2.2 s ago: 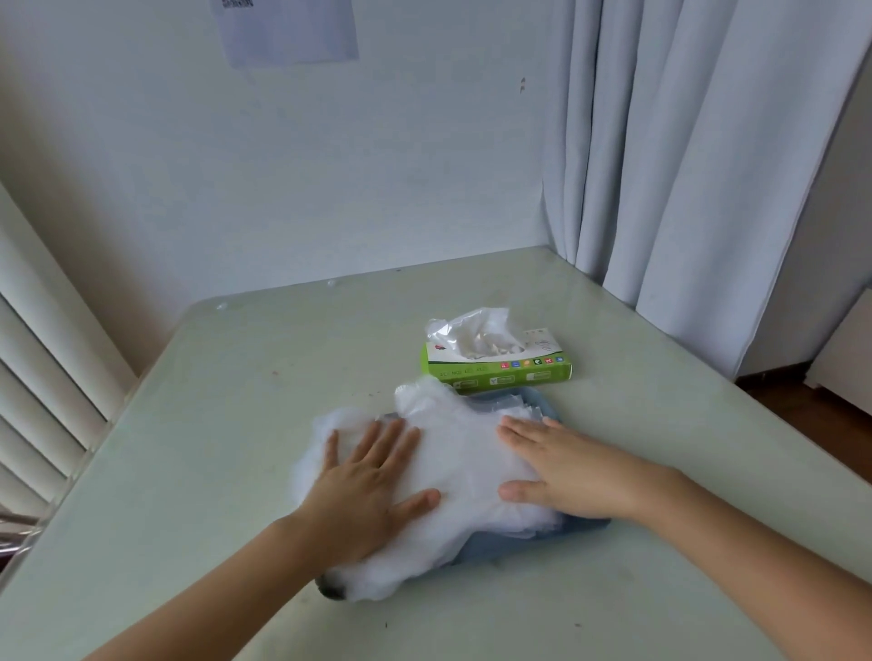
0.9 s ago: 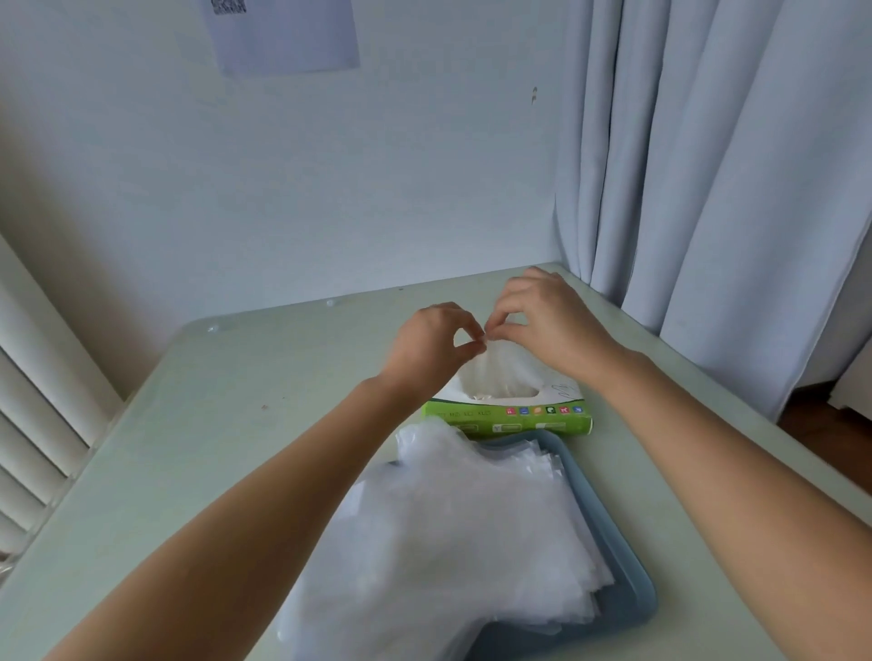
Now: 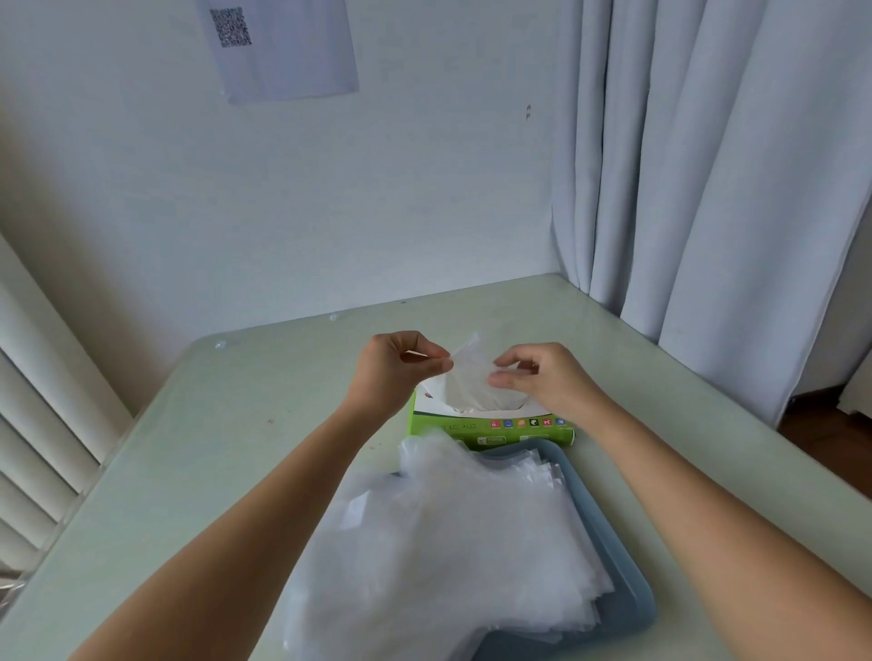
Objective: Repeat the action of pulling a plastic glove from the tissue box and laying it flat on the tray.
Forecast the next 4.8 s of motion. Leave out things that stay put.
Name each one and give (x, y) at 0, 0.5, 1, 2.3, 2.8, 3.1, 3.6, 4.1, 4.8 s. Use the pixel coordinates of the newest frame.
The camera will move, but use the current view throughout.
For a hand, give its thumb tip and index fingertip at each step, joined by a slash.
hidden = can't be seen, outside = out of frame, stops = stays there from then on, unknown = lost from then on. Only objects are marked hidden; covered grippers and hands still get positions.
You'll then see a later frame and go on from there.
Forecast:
clear plastic glove: (471, 373) (459, 381) (459, 381) (400, 326) (422, 315) (469, 408) (501, 475) (532, 426) (388, 421)
left hand: (450, 365)/(443, 365) (431, 399)/(423, 395) (457, 369)/(428, 354) (364, 249)/(368, 251) (473, 227)/(448, 219) (388, 340)/(397, 357) (466, 458)/(479, 462) (483, 401)/(510, 362) (349, 381)/(331, 407)
right hand: (485, 377)/(491, 369) (496, 389)/(503, 391) (480, 393)/(477, 370) (484, 387)/(493, 390) (427, 319)/(438, 343) (497, 328)/(467, 309) (534, 449)/(502, 411) (609, 334)/(620, 312) (377, 412)/(423, 290)

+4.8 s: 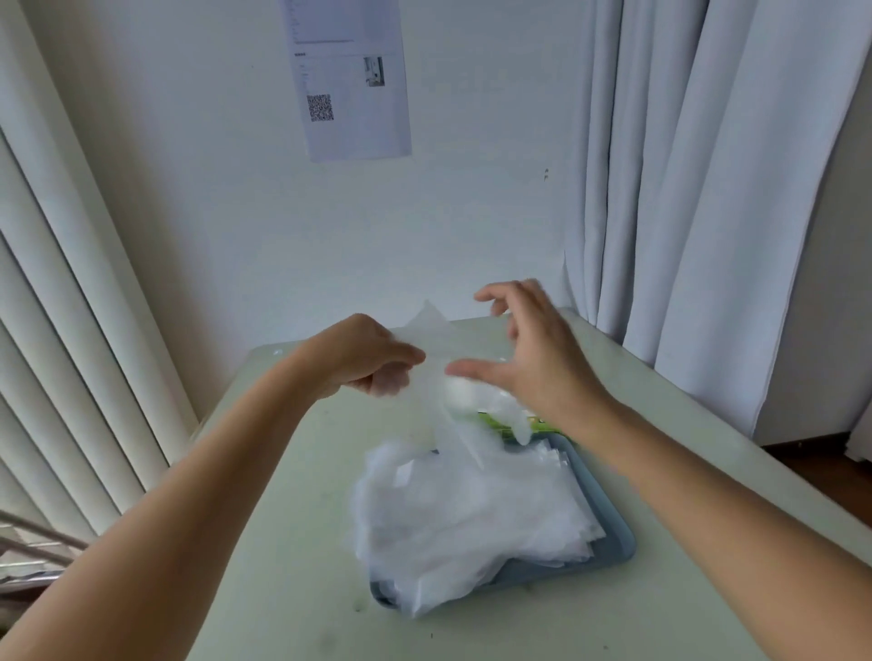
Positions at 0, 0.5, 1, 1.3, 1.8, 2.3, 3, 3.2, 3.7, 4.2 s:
clear plastic glove: (450, 382) (457, 375) (521, 397) (497, 420) (461, 497) (483, 511) (468, 516) (472, 512) hidden hidden
clear plastic glove: hidden hidden hidden hidden (486, 383) (486, 383) (486, 383) (486, 383) (505, 375) (512, 369)
left hand: (420, 359)/(408, 374) (456, 330)/(439, 310) (481, 445)/(493, 376) (484, 395)/(499, 412) (451, 430)/(446, 462) (500, 492)/(510, 467) (488, 521)/(478, 468) (469, 545)/(444, 476) (492, 394)/(486, 376) (517, 360)/(502, 357)
right hand: (444, 373)/(475, 298) (452, 368)/(460, 306) (505, 388)/(504, 348) (532, 372)/(541, 347) (515, 459)/(521, 464) (522, 480)/(523, 491) (510, 518)/(496, 466) (527, 506)/(517, 479) (527, 362)/(521, 364) (516, 356)/(512, 356)

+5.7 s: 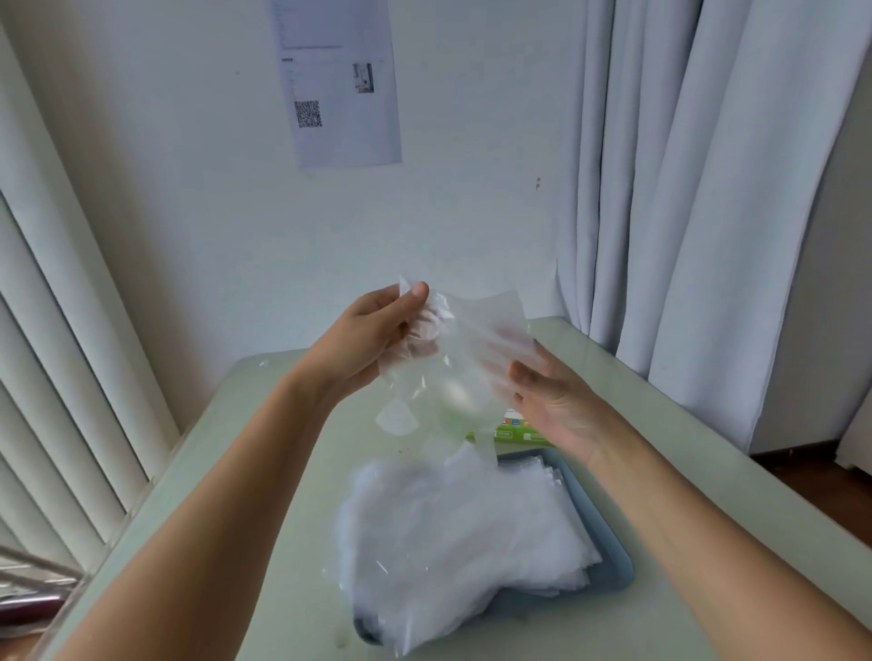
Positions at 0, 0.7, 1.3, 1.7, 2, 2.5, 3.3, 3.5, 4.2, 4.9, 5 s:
clear plastic glove: (454, 361) (436, 522) (462, 529) (460, 536) (463, 535) hidden hidden hidden hidden hidden hidden
clear plastic glove: hidden (482, 390) (482, 390) (482, 390) (482, 390) (492, 387) (491, 381) (494, 380) (493, 374) (445, 322) (448, 318)
left hand: (426, 291)/(438, 318) (424, 455)/(399, 426) (492, 554)/(481, 487) (482, 581)/(455, 485) (401, 558)/(405, 488) (481, 389)/(476, 397) (491, 385)/(488, 397) (490, 389)/(494, 398) (481, 394)/(489, 399) (410, 311)/(422, 304) (414, 310)/(423, 304)
right hand: (513, 376)/(479, 340) (504, 489)/(506, 496) (533, 484)/(537, 474) (490, 546)/(478, 479) (507, 465)/(507, 461) (497, 392)/(508, 406) (491, 390)/(490, 388) (496, 385)/(494, 382) (485, 392)/(492, 388) (491, 420)/(502, 403) (500, 401)/(517, 365)

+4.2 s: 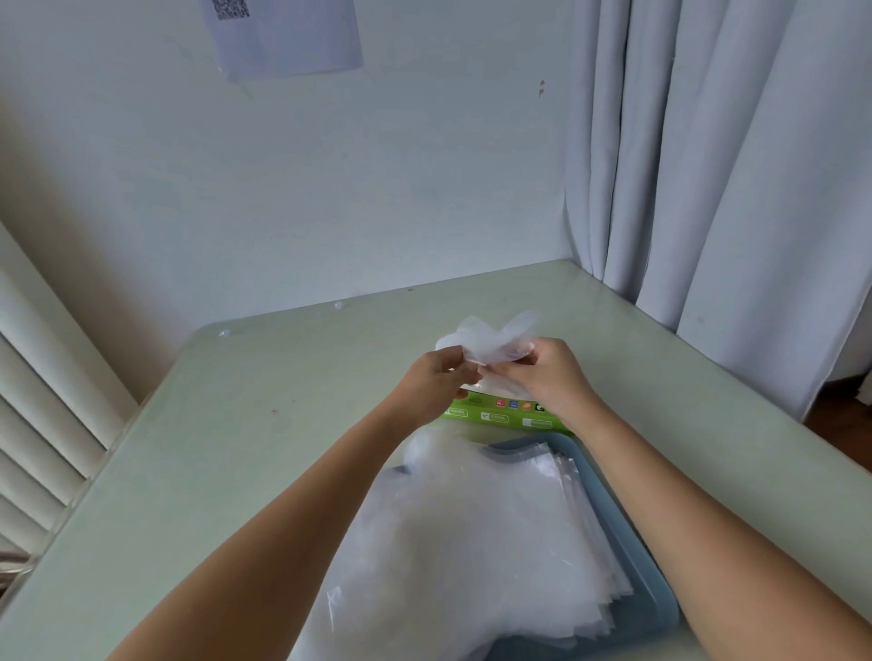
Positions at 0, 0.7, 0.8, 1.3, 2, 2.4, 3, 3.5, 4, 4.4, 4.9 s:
clear plastic glove: (488, 343) (416, 282) (419, 276) (480, 274) (466, 544) (415, 549) (446, 559) (437, 562) (424, 574) (428, 570) (506, 510)
left hand: (473, 368)/(484, 375) (368, 268)/(383, 258) (372, 267)/(381, 258) (369, 256)/(392, 278) (400, 452)/(400, 471) (387, 461)/(359, 475) (439, 449)/(446, 435) (495, 585)/(496, 494) outside/(374, 495) (376, 461)/(373, 415) (501, 527)/(488, 455)
right hand: (479, 365)/(488, 358) (486, 400)/(500, 378) (496, 379)/(518, 331) (476, 295)/(475, 304) (601, 515)/(501, 414) (493, 495)/(492, 494) (520, 518)/(526, 525) (503, 504)/(473, 465) (488, 638)/(469, 496) (485, 528)/(484, 495) (495, 478)/(516, 459)

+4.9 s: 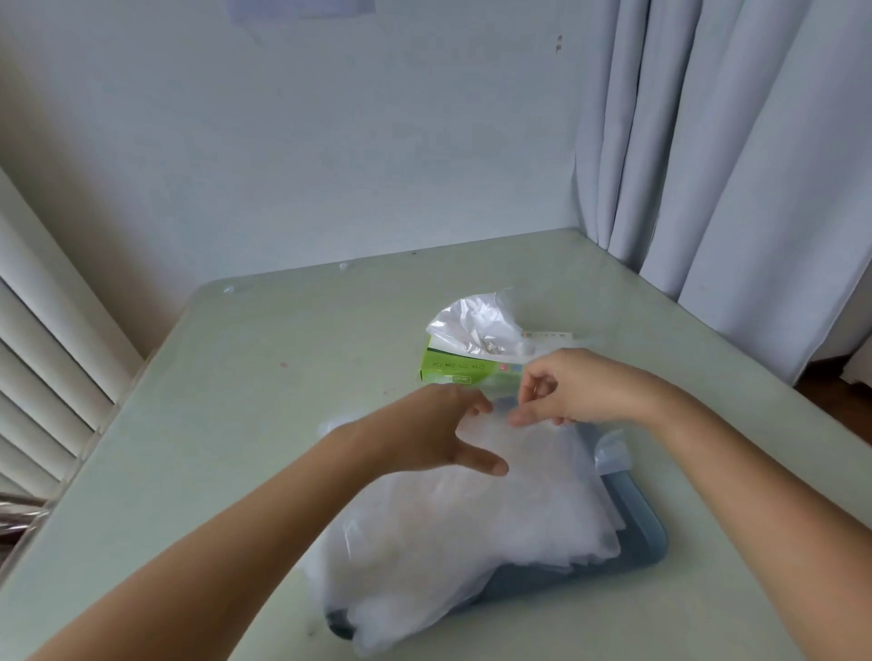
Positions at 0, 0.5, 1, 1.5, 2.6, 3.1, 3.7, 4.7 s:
clear plastic glove: (511, 457) (520, 451) (503, 479) (463, 485) (411, 517) (418, 505) (431, 501) (443, 508)
left hand: (507, 470)/(495, 407) (500, 469)/(495, 410) (447, 457)/(439, 409) (440, 467)/(427, 422) (353, 489)/(374, 436) (396, 412)/(428, 365) (423, 429)/(431, 404) (414, 498)/(376, 505)
right hand: (502, 427)/(521, 411) (568, 414)/(609, 385) (547, 485)/(561, 479) (458, 461)/(463, 467) (451, 501)/(421, 477) (379, 556)/(378, 479) (410, 564)/(412, 448) (421, 566)/(410, 475)

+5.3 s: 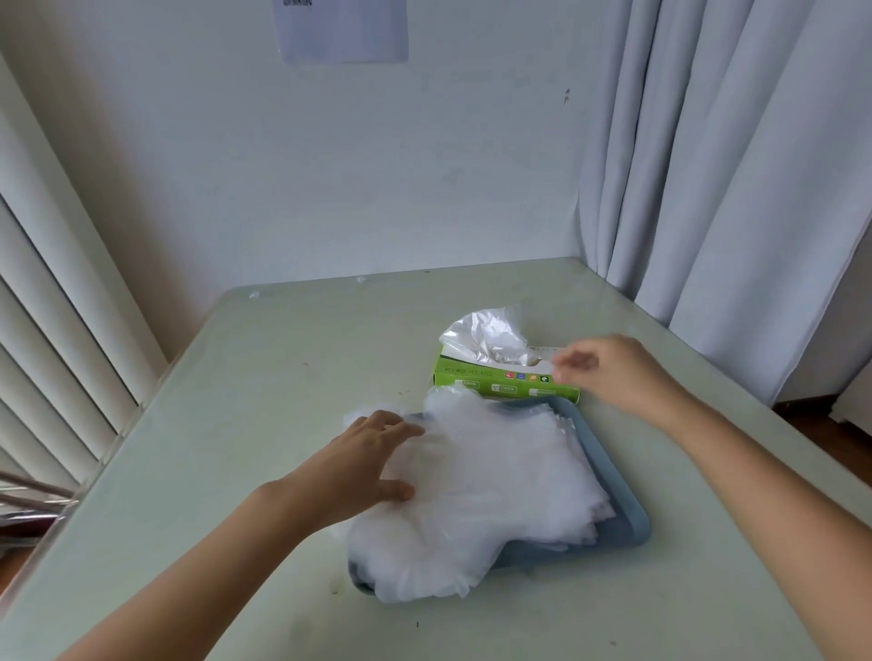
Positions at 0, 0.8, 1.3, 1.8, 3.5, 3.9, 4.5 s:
clear plastic glove: (485, 337) (460, 325) (452, 341) (458, 340) (475, 258) (508, 304) (512, 395)
left hand: (419, 484)/(433, 420) (391, 460)/(434, 401) (413, 461)/(448, 476) (473, 394)/(457, 371) (466, 422)/(468, 355) (453, 420)/(467, 363) (402, 457)/(417, 413)
right hand: (549, 376)/(550, 367) (480, 318)/(484, 327) (477, 341)/(483, 352) (469, 353)/(482, 356) (499, 224)/(494, 224) (484, 265)/(479, 278) (478, 348)/(469, 349)

